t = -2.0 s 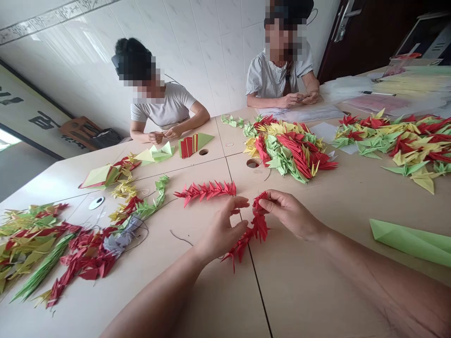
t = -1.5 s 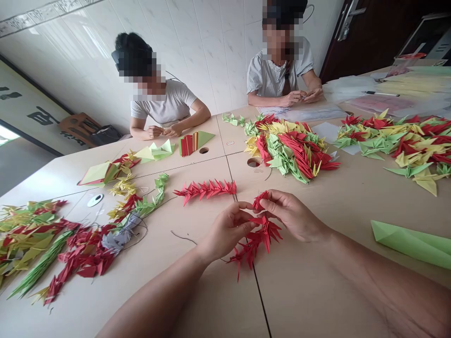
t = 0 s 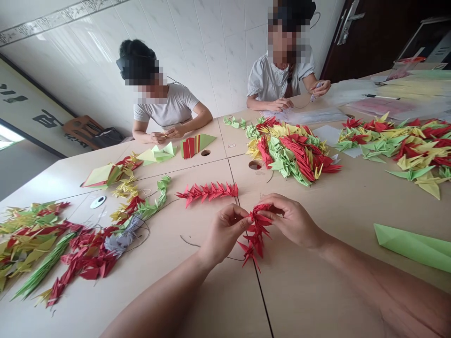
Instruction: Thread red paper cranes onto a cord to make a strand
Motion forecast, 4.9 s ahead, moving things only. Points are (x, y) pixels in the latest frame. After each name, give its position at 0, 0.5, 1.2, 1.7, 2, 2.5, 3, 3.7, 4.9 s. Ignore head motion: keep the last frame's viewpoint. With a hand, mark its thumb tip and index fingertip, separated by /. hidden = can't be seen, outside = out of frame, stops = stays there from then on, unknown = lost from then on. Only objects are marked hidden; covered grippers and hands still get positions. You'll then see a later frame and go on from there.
red paper crane strand on cord: (256, 231) (256, 232) (258, 236) (260, 238) (262, 245) (264, 239) (262, 240) (259, 239) (257, 240)
left hand: (256, 217)/(249, 220) (252, 215)/(247, 218) (251, 220)/(246, 225) (252, 227)/(252, 233) (254, 223)/(248, 225) (256, 218)/(246, 222) (255, 216)/(247, 223) (255, 219)/(250, 224) (250, 211)/(242, 215)
right hand: (258, 211)/(257, 213) (259, 207)/(254, 207) (258, 209)/(252, 212) (258, 209)/(254, 211) (258, 210)/(252, 212) (256, 211)/(253, 212) (259, 214)/(252, 215) (257, 217)/(250, 220) (253, 226)/(248, 213)

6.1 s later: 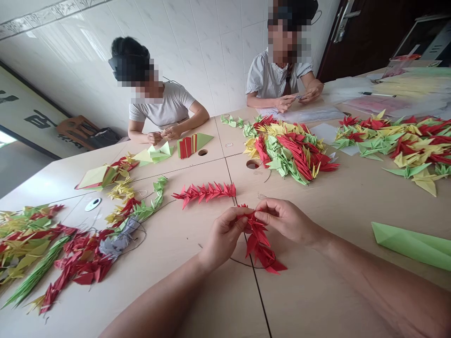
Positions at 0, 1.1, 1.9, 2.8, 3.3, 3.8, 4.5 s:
red paper crane strand on cord: (259, 239) (259, 236) (257, 226) (253, 226) (253, 219) (249, 218) (253, 219)
left hand: (250, 218)/(255, 213) (253, 219)/(249, 214) (245, 216)/(238, 207) (251, 222)/(245, 214) (246, 215)/(245, 208) (248, 220)/(251, 213) (251, 222)/(251, 207)
right hand: (254, 213)/(257, 219) (258, 218)/(252, 224) (254, 219)/(248, 213) (254, 224)/(251, 226) (254, 216)/(256, 223) (255, 221)/(252, 225) (254, 220)/(253, 222)

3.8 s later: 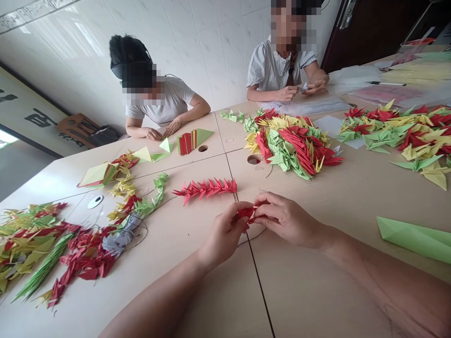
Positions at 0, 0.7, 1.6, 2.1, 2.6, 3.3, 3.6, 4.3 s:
red paper crane strand on cord: (249, 214) (253, 215) (252, 211) (251, 207) (254, 206) stops
left hand: (249, 216)/(252, 209) (251, 219)/(252, 203) (250, 211)/(243, 210) (240, 206)/(236, 205) (241, 208)/(239, 208) (244, 212)/(241, 210) stops
right hand: (256, 218)/(253, 222) (255, 216)/(254, 218) (264, 199)/(255, 194) (292, 165)/(269, 172) (282, 174)/(265, 178) (276, 179)/(264, 182) (279, 177)/(266, 179) (269, 188)/(260, 190)

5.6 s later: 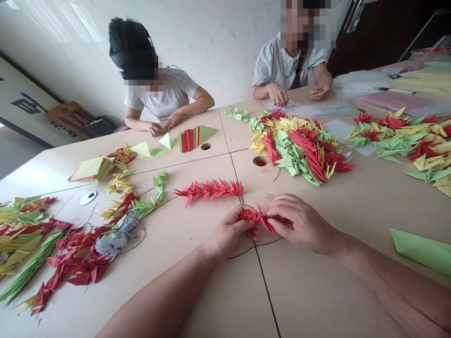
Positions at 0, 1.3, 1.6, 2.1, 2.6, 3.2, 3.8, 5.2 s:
red paper crane strand on cord: (261, 220) (252, 217) (251, 218) (251, 219) (258, 221) (260, 219) (262, 221) (257, 224)
left hand: (259, 221)/(254, 217) (255, 216)/(254, 214) (259, 222)/(254, 217) (259, 223)/(253, 217) (264, 227)/(255, 219) (261, 220)/(252, 216) (263, 221)/(255, 219) (262, 237)/(262, 217)
right hand: (272, 216)/(268, 221) (266, 218)/(254, 222) (266, 221)/(255, 224) (266, 222)/(257, 227) (269, 219)/(260, 212) (269, 229)/(263, 218) (267, 227)/(269, 228) (270, 220)/(265, 226)

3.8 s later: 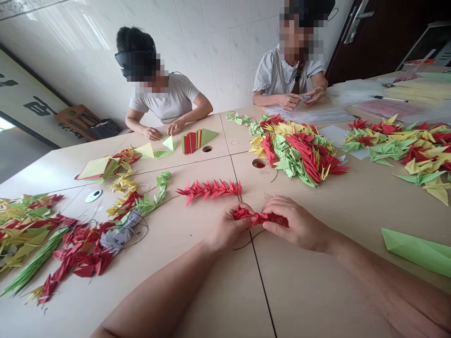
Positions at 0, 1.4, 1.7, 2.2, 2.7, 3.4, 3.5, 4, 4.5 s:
red paper crane strand on cord: (259, 218) (254, 221) (255, 220) (256, 220) (258, 217) (260, 219) (261, 219) (257, 223) (259, 229)
left hand: (259, 217)/(252, 216) (259, 233)/(259, 214) (257, 230)/(257, 210) (254, 226)/(256, 212) (253, 226)/(255, 218) (252, 228)/(258, 218) (249, 228)/(257, 217) stops
right hand: (263, 223)/(265, 224) (266, 216)/(262, 223) (269, 216)/(264, 224) (269, 214)/(264, 222) (275, 208)/(265, 213) (273, 210)/(264, 214) (273, 211)/(263, 216) (265, 221)/(259, 226) (264, 225)/(260, 231)

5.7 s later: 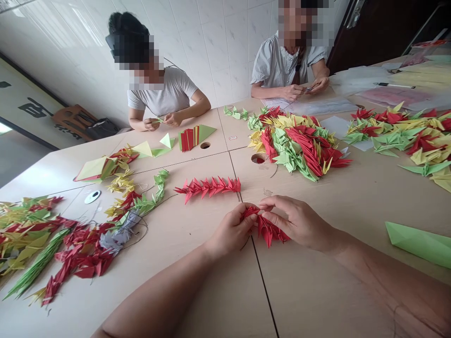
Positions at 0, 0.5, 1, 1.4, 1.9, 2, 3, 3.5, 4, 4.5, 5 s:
red paper crane strand on cord: (264, 224) (259, 215) (260, 212) (258, 216) (259, 216) (259, 216) (257, 211) (251, 201) stops
left hand: (259, 213)/(260, 213) (256, 212)/(255, 207) (250, 217)/(252, 206) (256, 222)/(259, 211) (262, 218)/(262, 214) (261, 217)/(261, 212) (245, 205)/(248, 202) (242, 202)/(245, 203) stops
right hand: (265, 212)/(258, 208) (263, 223)/(256, 210) (268, 214)/(259, 213) (265, 219)/(256, 220) (263, 221)/(257, 217) (264, 218)/(257, 215) (269, 201)/(267, 206) (314, 208)/(282, 219) (342, 244)/(292, 255) (317, 228)/(272, 239) (294, 196)/(263, 189)

